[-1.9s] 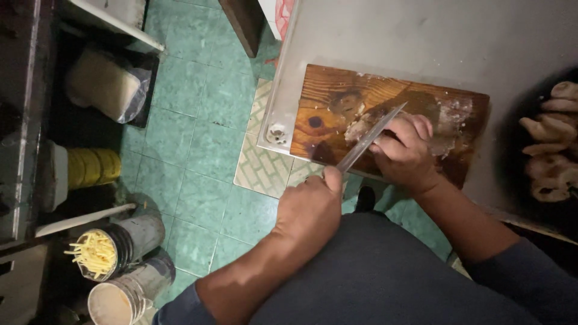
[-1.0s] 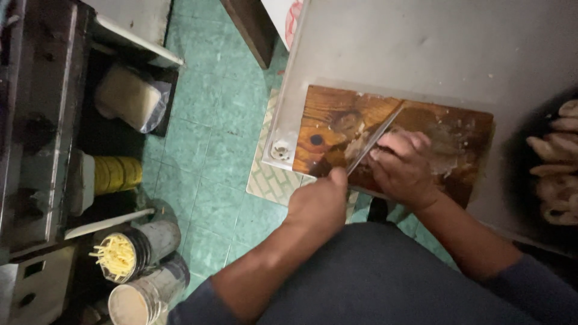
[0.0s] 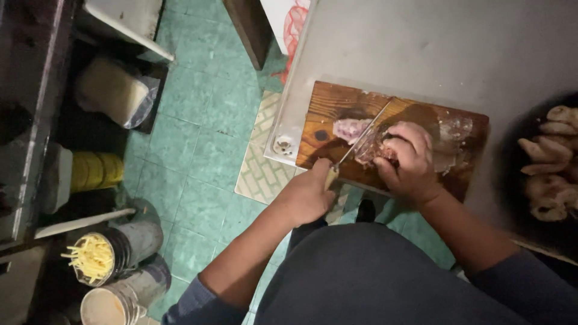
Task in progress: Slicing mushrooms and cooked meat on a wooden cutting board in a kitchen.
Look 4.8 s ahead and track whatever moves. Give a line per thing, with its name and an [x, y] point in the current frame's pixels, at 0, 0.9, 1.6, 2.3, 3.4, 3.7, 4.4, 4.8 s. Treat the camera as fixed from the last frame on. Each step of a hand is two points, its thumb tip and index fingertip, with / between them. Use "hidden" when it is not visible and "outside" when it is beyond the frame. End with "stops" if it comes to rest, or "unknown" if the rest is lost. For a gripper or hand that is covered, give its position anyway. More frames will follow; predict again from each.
kitchen knife: [348, 153] [367, 162] [367, 160] [365, 158] [369, 160] [374, 157] [369, 158] [364, 158]
left hand: [334, 192]/[326, 169] [341, 198]/[336, 187] [346, 193]/[339, 186] [345, 190]/[339, 180] [345, 195]/[343, 188] [347, 191]/[344, 185] [348, 192]/[343, 180] [349, 195]/[339, 178]

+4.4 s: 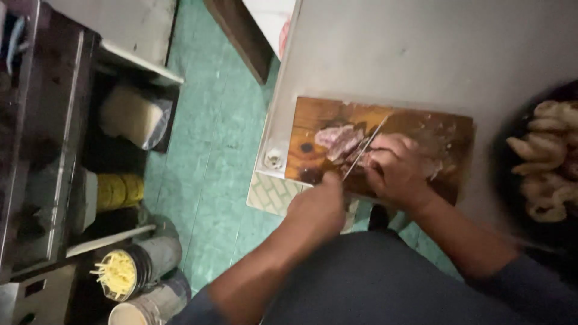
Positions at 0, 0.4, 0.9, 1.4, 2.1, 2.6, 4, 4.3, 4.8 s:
cooked pinkish-brown meat: [370, 155] [371, 154] [373, 158] [371, 157] [367, 158] [365, 156] [364, 155] [361, 159] [356, 152]
left hand: [334, 201]/[329, 189] [336, 203]/[326, 188] [342, 198]/[327, 183] [326, 193]/[323, 185] [326, 200]/[318, 194] [327, 205]/[324, 196] [333, 201]/[324, 188] [336, 185]/[321, 179] [332, 204]/[324, 195]

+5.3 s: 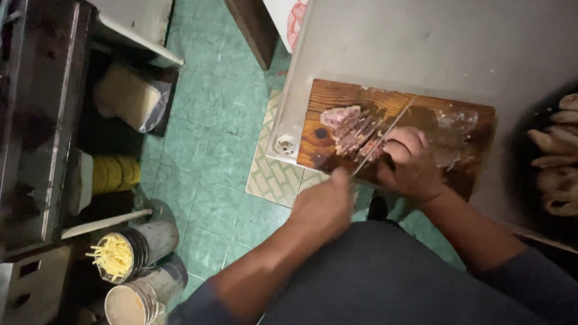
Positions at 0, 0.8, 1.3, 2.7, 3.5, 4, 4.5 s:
kitchen knife: [364, 161] [370, 149] [361, 151] [369, 159] [363, 161] [366, 147] [369, 157]
cooked pinkish-brown meat: [366, 138] [365, 137] [367, 136] [361, 133] [362, 135] [357, 131] [358, 129]
left hand: [341, 193]/[337, 184] [346, 182]/[341, 173] [348, 181]/[336, 173] [348, 194]/[342, 186] [346, 190]/[340, 179] [348, 179]/[339, 166] [357, 189]/[344, 182]

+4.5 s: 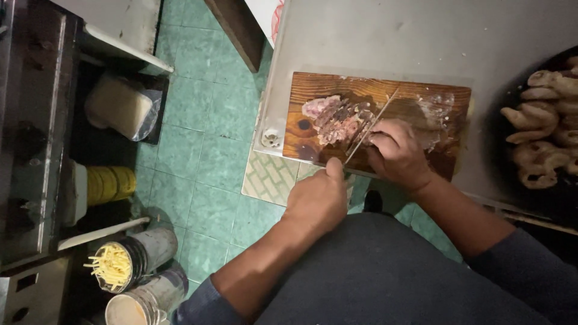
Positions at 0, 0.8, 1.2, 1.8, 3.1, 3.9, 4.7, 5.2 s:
kitchen knife: [355, 150] [361, 144] [350, 157] [350, 141] [358, 159] [356, 159] [367, 142] [362, 144]
left hand: [345, 183]/[332, 176] [344, 174]/[338, 168] [341, 189]/[330, 176] [345, 169]/[330, 162] [334, 191]/[333, 183] [335, 190]/[332, 183] [348, 176]/[345, 164] [344, 174]/[340, 162]

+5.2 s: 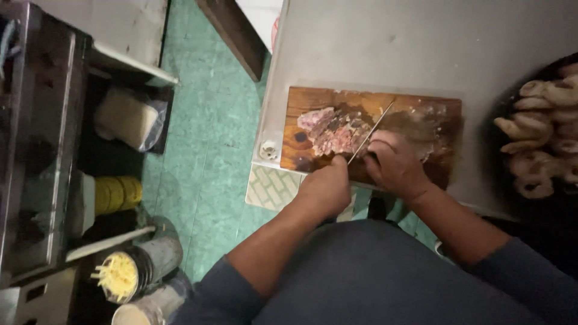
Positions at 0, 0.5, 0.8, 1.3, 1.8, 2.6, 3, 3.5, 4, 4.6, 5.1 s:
kitchen knife: [356, 153] [356, 150] [292, 145] [287, 144] [346, 131] [554, 151] [415, 139] [306, 157] [275, 174] [261, 149] [285, 157]
cooked pinkish-brown meat: [336, 134] [338, 132] [339, 132] [312, 127] [379, 105] [515, 55] stops
browned oval piece of meat: hidden hidden hidden hidden outside outside outside outside [539, 47] [501, 83] [385, 144]
round black plate of food: [540, 135] [540, 135] [540, 135] [540, 135] [540, 135] [540, 135] [563, 106] [520, 11] [515, 36] stops
left hand: [339, 182]/[335, 171] [340, 176]/[334, 169] [295, 175]/[283, 167] [294, 172]/[293, 150] [340, 150]/[334, 137] [530, 176]/[522, 147] [400, 171]/[400, 150] [307, 191]/[304, 173] [277, 206]/[269, 186] [261, 187]/[260, 161] [273, 195]/[273, 161]
right hand: [365, 157]/[369, 147] [367, 156]/[370, 140] [361, 151]/[354, 113] [324, 144]/[311, 97] [392, 138]/[399, 74] outside outside [538, 89]/outside [543, 78]/[552, 23] [485, 110]/[502, 86] [383, 162]/[396, 137]

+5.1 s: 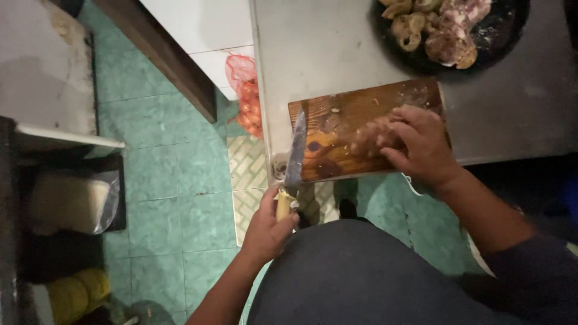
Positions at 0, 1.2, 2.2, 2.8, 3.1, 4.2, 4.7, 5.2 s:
kitchen knife: [293, 176] [344, 167] [342, 172] [338, 166] [351, 170] [345, 163] [339, 158] [347, 158]
browned oval piece of meat: [379, 135] [366, 143] [367, 147] [370, 145] [369, 146] [369, 140] [367, 140] [363, 137]
left hand: [295, 216]/[281, 184] [332, 200]/[323, 197] [335, 204]/[325, 197] [336, 200]/[323, 196] [339, 210]/[332, 202] [336, 199]/[327, 190] [331, 193]/[322, 183] [338, 196]/[329, 189]
right hand: [385, 152]/[391, 126] [369, 154]/[365, 148] [369, 157]/[364, 149] [368, 157]/[367, 150] [366, 156]/[363, 150] [367, 159]/[367, 148] [366, 158]/[364, 137] [363, 143]/[362, 136]

